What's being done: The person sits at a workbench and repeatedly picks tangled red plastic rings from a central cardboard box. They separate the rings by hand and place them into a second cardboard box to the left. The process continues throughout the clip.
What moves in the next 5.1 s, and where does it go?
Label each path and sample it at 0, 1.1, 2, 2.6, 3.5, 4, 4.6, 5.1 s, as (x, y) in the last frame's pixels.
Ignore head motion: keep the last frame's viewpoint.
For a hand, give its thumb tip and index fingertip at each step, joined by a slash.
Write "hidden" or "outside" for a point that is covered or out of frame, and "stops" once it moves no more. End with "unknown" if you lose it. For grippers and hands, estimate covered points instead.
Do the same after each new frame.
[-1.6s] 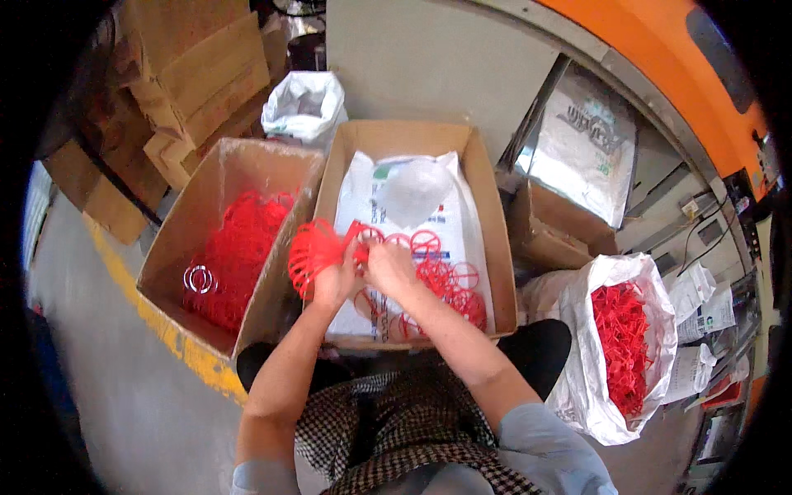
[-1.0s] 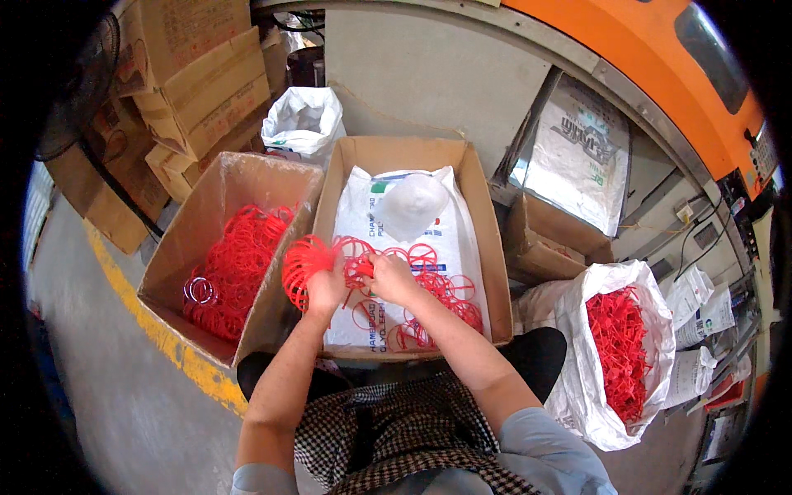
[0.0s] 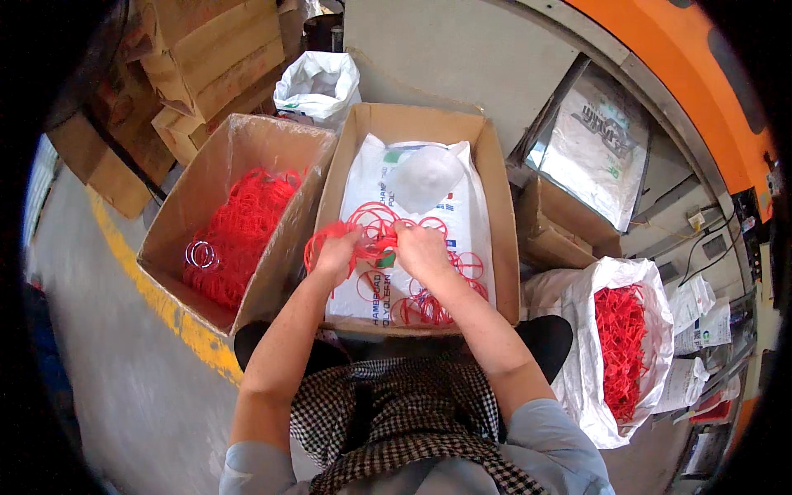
large bundle of red plastic rings: (337, 245) (326, 235) (346, 235) (331, 239) (364, 243) (318, 272) hidden hidden
bunch of red plastic scraps: (390, 241) (414, 234) (419, 254) (439, 230) (414, 241) (410, 246) (573, 265) hidden
left hand: (361, 227)/(369, 233) (353, 219)/(353, 225) (373, 229)/(373, 233) (354, 232)/(356, 233) (397, 252)/(395, 248) (360, 291)/(356, 293) (224, 161)/(234, 159) (260, 189)/(263, 184)
right hand: (397, 246)/(400, 234) (397, 229)/(403, 221) (405, 243)/(404, 249) (416, 228)/(411, 229) (423, 225)/(412, 228) (396, 252)/(400, 261) (569, 251)/(558, 265) (622, 286)/(633, 280)

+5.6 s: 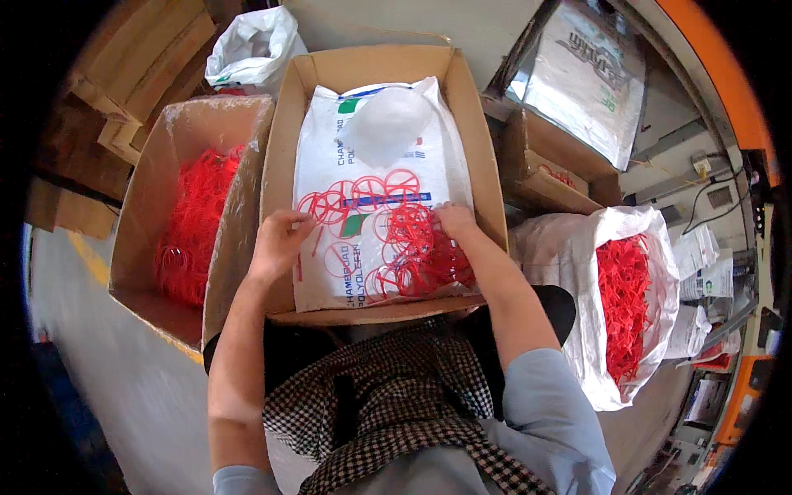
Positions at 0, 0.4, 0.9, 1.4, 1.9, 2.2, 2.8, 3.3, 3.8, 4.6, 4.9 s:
small bundle of red plastic rings: hidden (340, 220) (356, 223) (301, 217) (334, 206) (322, 223) (337, 212) (232, 202) (228, 227) (259, 194) (221, 208)
left hand: (311, 223)/(309, 217) (342, 211)/(340, 204) (328, 223)/(338, 205) (292, 187)/(295, 200) (317, 202)/(324, 208) (312, 201)/(314, 209) (315, 204)/(325, 211) (225, 186)/(237, 179) (242, 189)/(257, 193) (275, 198)/(279, 198) (207, 181)/(226, 170)
right hand: (439, 215)/(441, 206) (342, 223)/(335, 213) (373, 184)/(363, 186) (381, 190)/(387, 186) (371, 173)/(362, 187) (337, 206)/(327, 204) (370, 178)/(359, 188) (370, 183)/(385, 177) (336, 188)/(328, 191) (312, 155)/(309, 161) (323, 216)/(328, 211)

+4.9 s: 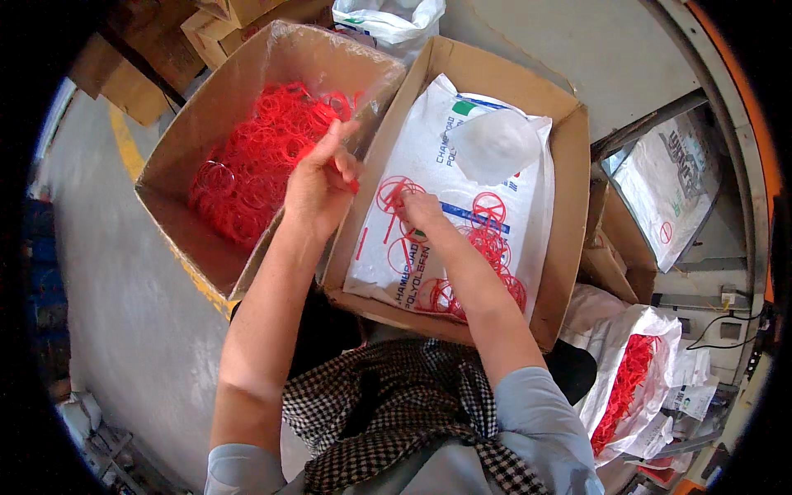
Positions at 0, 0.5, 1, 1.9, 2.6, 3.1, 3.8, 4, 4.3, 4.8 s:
small bundle of red plastic rings: (332, 161) (381, 165) (389, 173) (393, 181) (367, 179) (379, 193) (370, 174) (401, 184) (381, 174) (348, 160)
bunch of red plastic scraps: hidden (487, 193) (476, 199) (461, 202) (486, 177) (479, 175) (486, 224) (455, 203) (443, 198) (419, 179)
left hand: (329, 125)/(353, 122) (423, 184)/(419, 190) (424, 188)/(417, 204) (423, 192)/(416, 198) (413, 191)/(418, 183) (442, 196)/(447, 202) (404, 175)/(399, 189) (431, 195)/(420, 213) (409, 209)/(389, 211) (360, 191)/(358, 191)
right hand: (402, 204)/(407, 201) (473, 189)/(468, 202) (442, 205)/(442, 203) (440, 199)/(431, 201) (481, 165)/(467, 170) (483, 161)/(465, 172) (468, 210)/(465, 214) (433, 201)/(437, 190) (434, 203)/(438, 199) (410, 188)/(436, 193)

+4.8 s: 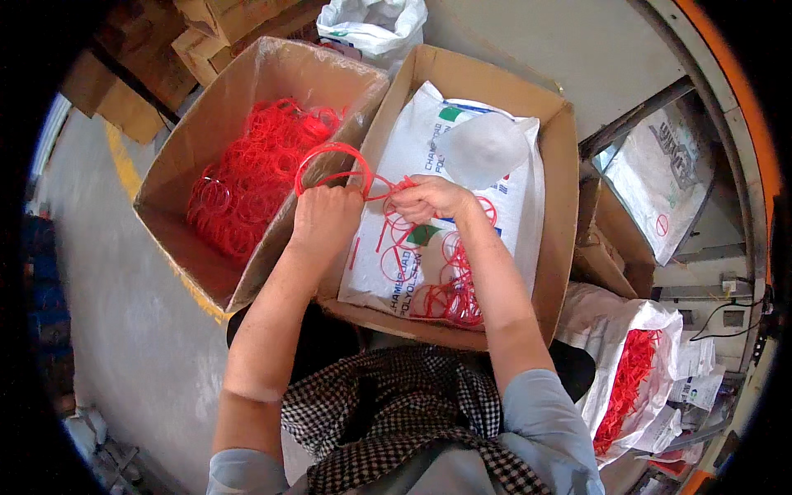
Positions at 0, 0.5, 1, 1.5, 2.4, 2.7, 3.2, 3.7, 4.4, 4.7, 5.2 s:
small bundle of red plastic rings: (333, 172) (309, 169) (349, 174) (288, 155) (353, 170) (349, 170) (337, 171) (333, 173) (334, 174) (355, 193) (338, 173)
bunch of red plastic scraps: (403, 187) (405, 200) (430, 186) (420, 175) (432, 183) (409, 186) (419, 194) (411, 201) (418, 186) (426, 195) (396, 248)
left hand: (347, 202)/(345, 202) (359, 163)/(364, 174) (385, 177)/(385, 156) (323, 147)/(320, 160) (387, 172)/(385, 185) (371, 161)/(373, 186) (378, 176)/(376, 163) (356, 200)/(353, 188) (356, 196)/(358, 190) (365, 183)/(370, 190) (345, 147)/(357, 148)
right hand: (395, 196)/(421, 200) (407, 204)/(405, 203) (416, 187)/(410, 195) (414, 179)/(422, 169) (416, 185)/(404, 188) (410, 190)/(412, 182) (402, 197)/(404, 205) (409, 211)/(404, 199) (414, 196)/(412, 187) (415, 202)/(416, 197) (392, 257)/(398, 247)

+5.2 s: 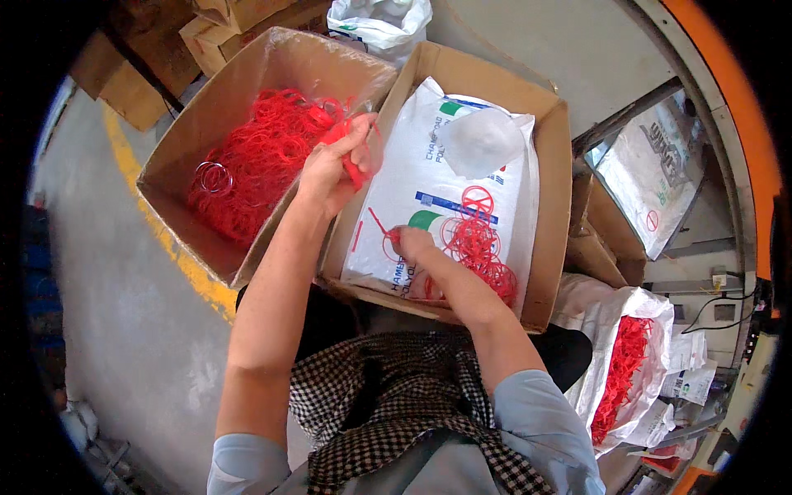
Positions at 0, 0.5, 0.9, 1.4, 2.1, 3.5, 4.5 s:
small bundle of red plastic rings: (350, 151) (364, 165) (328, 149) (328, 140) (218, 170) hidden hidden
bunch of red plastic scraps: (395, 235) (432, 176) (392, 198) (400, 187) (425, 183) (357, 221) hidden
short red plastic strip: (356, 236) (356, 236) (356, 236) (356, 236) (356, 236) (362, 221) hidden
left hand: (359, 127)/(368, 129) (397, 165)/(400, 177) (354, 175)/(340, 174) (359, 168)/(342, 164) (257, 154)/(239, 164) (322, 146)/(304, 143) (443, 207)/(438, 195)
right hand: (392, 243)/(397, 234) (418, 185)/(420, 181) (400, 198)/(398, 186) (401, 186)/(398, 170) (411, 186)/(423, 195) (357, 227)/(363, 227) (615, 351)/(627, 355)

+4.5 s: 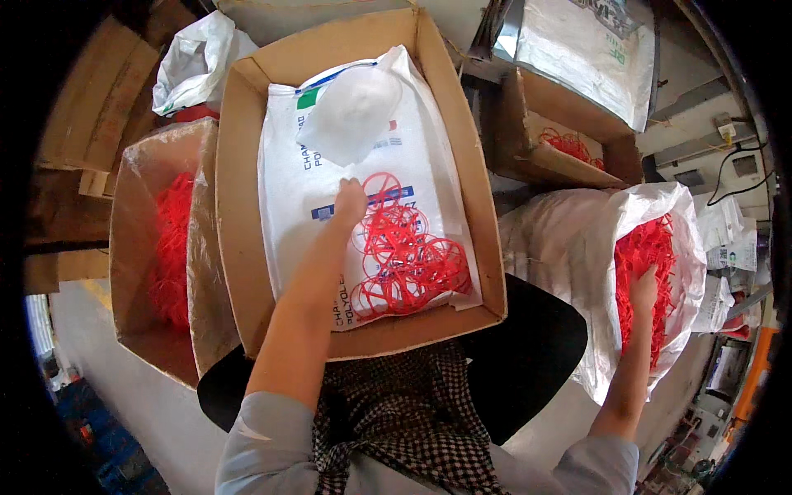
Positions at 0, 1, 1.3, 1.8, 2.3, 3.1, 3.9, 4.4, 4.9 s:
red plastic ring with crossbars: (381, 189) (197, 297) (191, 294) (196, 311) (254, 317) (251, 346) (219, 352) (205, 350) (190, 367)
red plastic ring with crossbars: hidden (318, 254) (319, 265) (292, 236) (329, 248) (317, 267) (296, 269) (255, 234) (255, 265)
left hand: (362, 197)/(352, 187) (224, 260)/(227, 261) (223, 252)/(229, 259) (236, 249)/(246, 251) (280, 232)/(299, 248) (285, 246)/(290, 252) (260, 244)/(278, 260) (246, 259)/(253, 262) (203, 261)/(223, 300)
right hand: (635, 269)/(652, 267) (332, 245)/(339, 242) (331, 262)/(338, 258) (313, 238)/(319, 237) (325, 243)/(331, 232) (302, 269)/(297, 262) (290, 275)/(288, 278) (282, 232)/(283, 254) (284, 212)/(255, 234)

